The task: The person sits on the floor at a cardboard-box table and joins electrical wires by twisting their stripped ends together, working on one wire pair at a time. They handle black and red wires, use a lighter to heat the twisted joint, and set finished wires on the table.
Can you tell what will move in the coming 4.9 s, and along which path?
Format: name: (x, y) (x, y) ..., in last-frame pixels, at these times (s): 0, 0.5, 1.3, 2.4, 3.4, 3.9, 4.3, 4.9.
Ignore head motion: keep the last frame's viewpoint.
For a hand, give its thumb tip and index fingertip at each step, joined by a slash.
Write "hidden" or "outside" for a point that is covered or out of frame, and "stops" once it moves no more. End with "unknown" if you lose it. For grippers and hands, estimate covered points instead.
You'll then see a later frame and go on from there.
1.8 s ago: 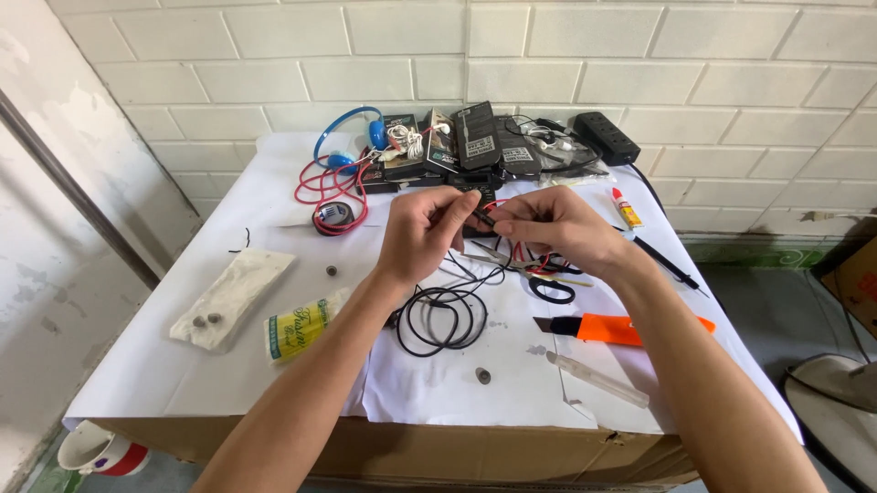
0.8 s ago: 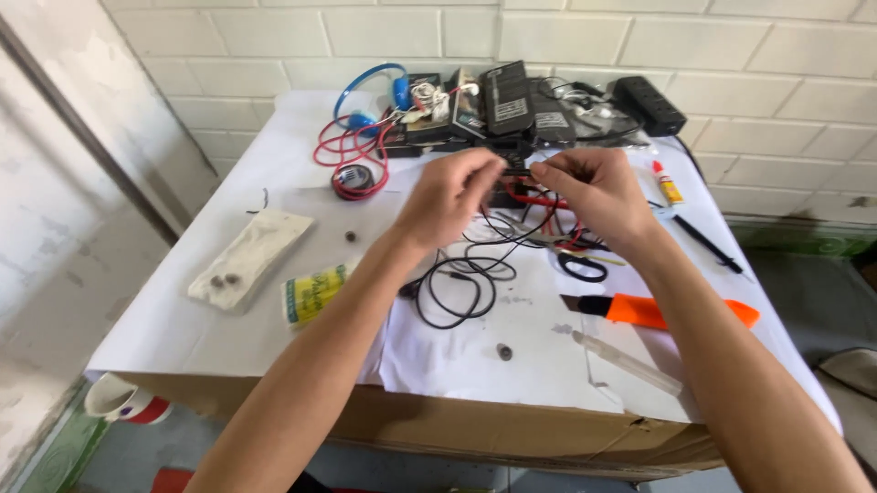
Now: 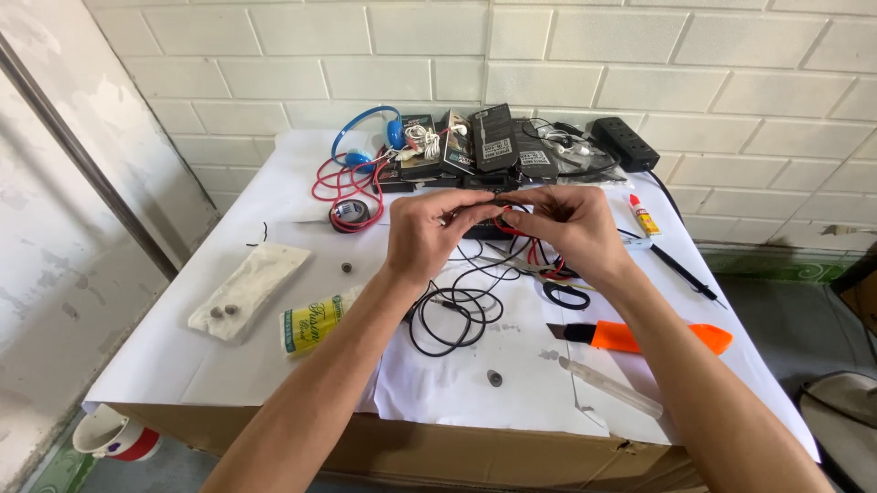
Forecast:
black wired earphones: (499, 204) (503, 190) (506, 206) (500, 204) (492, 207) (499, 220) (497, 228) (497, 210)
metal tweezers: hidden hidden (545, 208) (539, 209) (533, 211) (537, 217) (523, 222) (539, 206)
left hand: (497, 210)/(494, 197) (414, 154)/(443, 168) (488, 196)/(502, 215) (492, 204)/(501, 223) (489, 199)/(483, 195) (488, 214)/(498, 211) (491, 231)/(493, 249) (484, 196)/(494, 178)
right hand: (505, 223)/(506, 204) (519, 199)/(519, 186) (509, 220)/(515, 205) (511, 213)/(511, 198) (509, 218)/(517, 205) (510, 233)/(513, 222) (504, 243)/(504, 229) (512, 219)/(519, 221)

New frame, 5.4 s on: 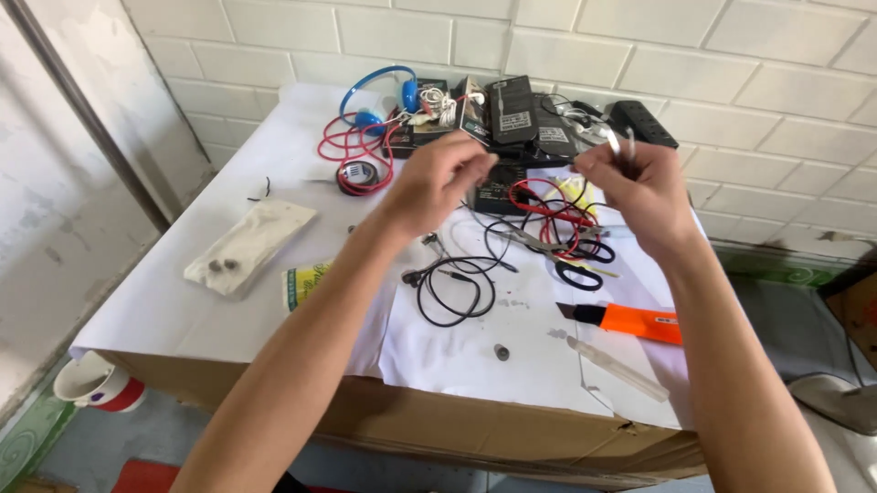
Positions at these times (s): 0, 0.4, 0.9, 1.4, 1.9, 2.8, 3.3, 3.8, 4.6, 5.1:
black wired earphones: (534, 164) (530, 159) (562, 134) (547, 147) (531, 172) (517, 168) (518, 168) (520, 175) (514, 179) (479, 145)
metal tweezers: (621, 148) (594, 154) (633, 126) (599, 144) (566, 161) (586, 137) (567, 186) (569, 197) (585, 172) (594, 158)
left hand: (492, 158)/(488, 178) (395, 75)/(426, 125) (459, 159)/(466, 118) (463, 182)/(485, 114) (522, 174)/(527, 199) (506, 175)/(518, 172) (506, 174)/(510, 162) (507, 178)/(507, 168) (496, 168)/(499, 163) (462, 114)/(460, 110)
right hand: (577, 166)/(579, 171) (556, 172)/(561, 178) (617, 129)/(601, 151) (579, 150)/(574, 146) (546, 176)/(549, 177) (575, 153)/(575, 120) (546, 183)/(538, 160) (546, 185)/(539, 178) (535, 194)/(536, 199) (575, 171)/(576, 166)

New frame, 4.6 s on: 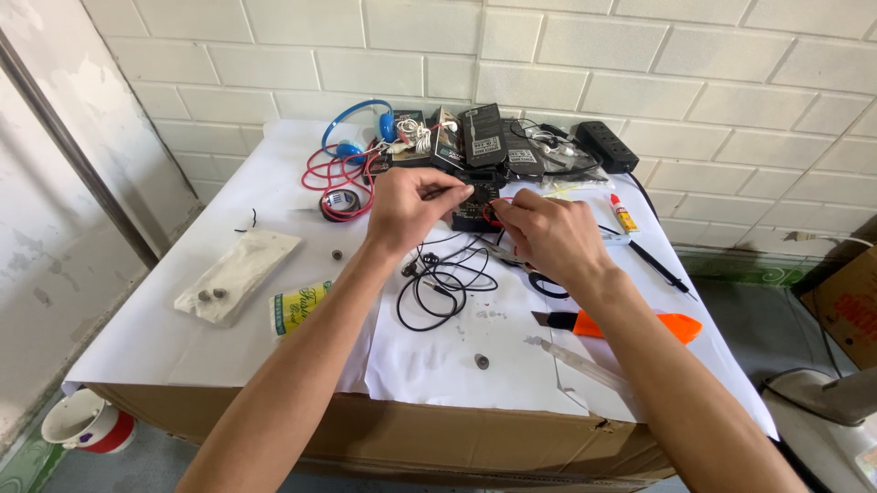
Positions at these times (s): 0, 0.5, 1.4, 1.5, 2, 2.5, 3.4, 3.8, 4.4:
black wired earphones: (481, 200) (446, 171) (493, 184) (494, 179) (510, 156) (535, 136) (515, 184) (512, 196) (502, 202)
metal tweezers: (544, 191) (552, 177) (600, 165) (606, 163) (635, 156) (698, 153) (618, 163) (620, 163) hidden
left hand: (463, 191)/(465, 186) (428, 143)/(427, 140) (438, 169)/(435, 192) (439, 169)/(431, 191) (399, 134)/(412, 146) (345, 124)/(332, 95) (513, 210)/(518, 204) (498, 195)/(491, 236) (493, 206)/(497, 217)
right hand: (502, 213)/(504, 218) (535, 190)/(537, 185) (539, 187)/(587, 186) (544, 185)/(592, 191) (588, 155)/(626, 181) (650, 136)/(679, 165) (562, 173)/(612, 193) (559, 175)/(610, 189) (535, 199)/(591, 208)

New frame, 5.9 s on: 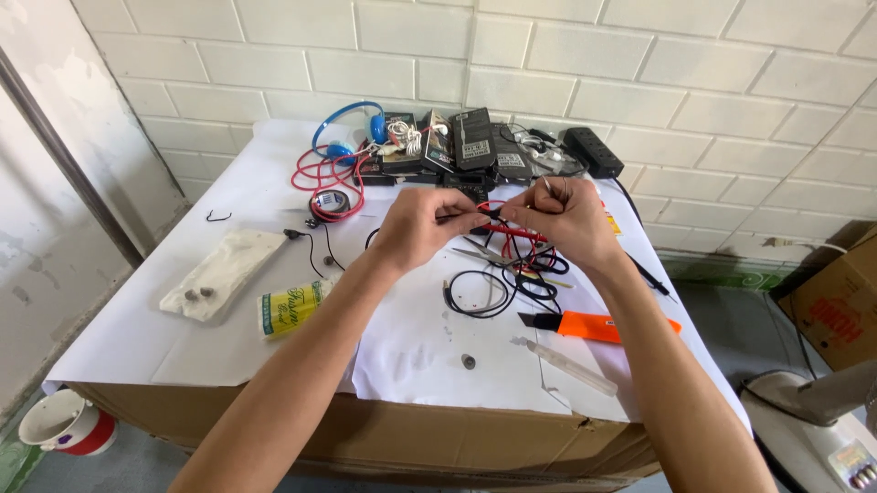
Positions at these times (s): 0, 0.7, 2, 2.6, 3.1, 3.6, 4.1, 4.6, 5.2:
metal tweezers: (548, 189) (552, 189) (541, 195) hidden hidden (538, 194) (538, 193) (534, 195) (526, 202)
left hand: (484, 221)/(480, 215) (482, 217)/(484, 220) (474, 228)/(480, 220) stops
right hand: (508, 218)/(565, 221) (501, 220)/(563, 220) (498, 224)/(556, 228) (502, 219)/(559, 226) (499, 219)/(560, 227) (496, 228)/(554, 226) (500, 226)/(555, 227) (496, 227)/(551, 226) (494, 226)/(542, 233)

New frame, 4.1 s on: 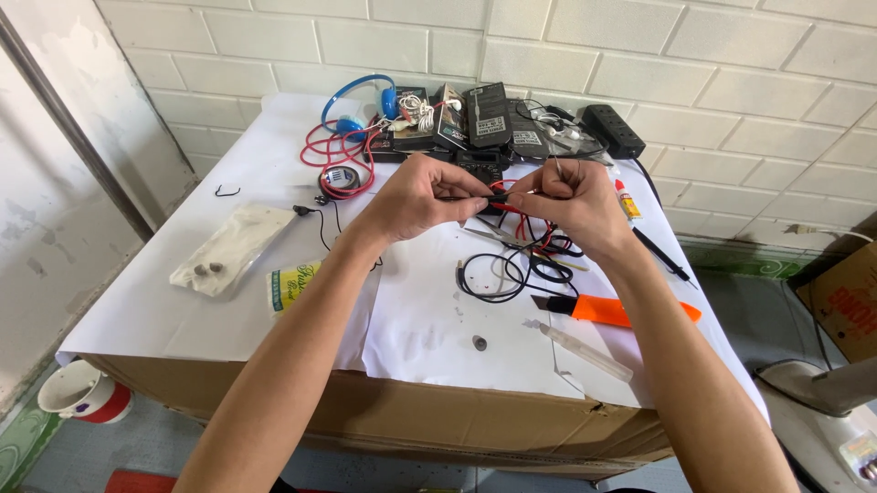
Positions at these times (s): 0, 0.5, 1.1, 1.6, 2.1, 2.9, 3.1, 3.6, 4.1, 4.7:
metal tweezers: (558, 171) (554, 173) (544, 180) (551, 175) (548, 173) (583, 162) (562, 172) (575, 164) (583, 165) (590, 158)
left hand: (479, 208)/(489, 197) (481, 210)/(490, 199) (484, 212)/(491, 207) (490, 200)/(491, 208) (494, 197)/(481, 220) (472, 186)/(478, 195) (486, 200)/(487, 215) (486, 201)/(481, 225) (475, 196)/(478, 214) (481, 192)/(490, 202)
right hand: (516, 206)/(575, 207) (511, 206)/(570, 207) (509, 206)/(561, 214) (517, 202)/(570, 208) (514, 203)/(565, 203) (533, 180)/(591, 191) (522, 198)/(573, 207) (525, 197)/(582, 201) (535, 191)/(588, 198) (537, 183)/(593, 192)

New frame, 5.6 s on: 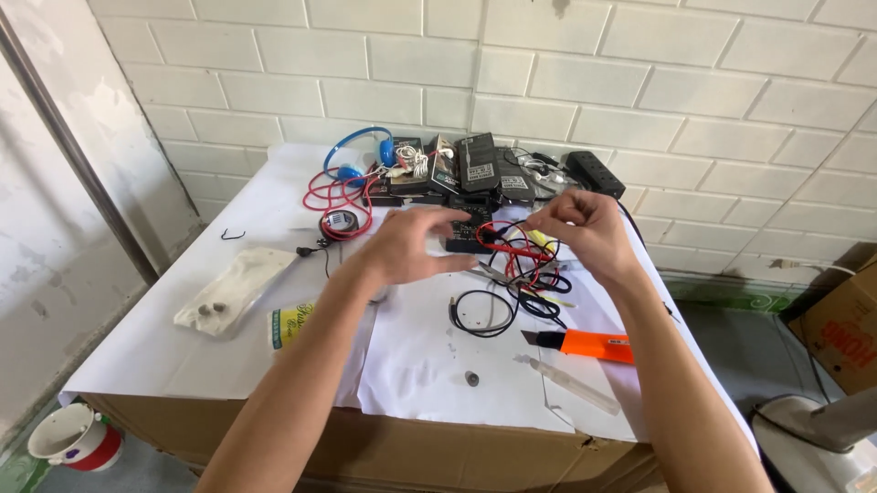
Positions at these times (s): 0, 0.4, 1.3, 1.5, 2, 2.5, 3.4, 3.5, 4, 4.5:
black wired earphones: (503, 229) (497, 235) (485, 236) (483, 238) (490, 225) (488, 219) stops
metal tweezers: (575, 205) (565, 210) hidden hidden (545, 216) (542, 213) (539, 217) (540, 216) (537, 226) (536, 215)
left hand: (473, 270)/(464, 220) (485, 254)/(489, 238) (488, 239)/(489, 231) (492, 243)/(491, 232) (493, 237)/(496, 229) (489, 231)/(494, 229) (486, 221)/(489, 212) stops
right hand: (529, 226)/(580, 234) (524, 233)/(576, 242) (500, 247)/(498, 237) (502, 248)/(501, 239) (507, 229)/(508, 223) (508, 227)/(508, 227) (503, 225)/(501, 227) (502, 223)/(502, 227) (501, 224)/(499, 227) (504, 218)/(502, 226)

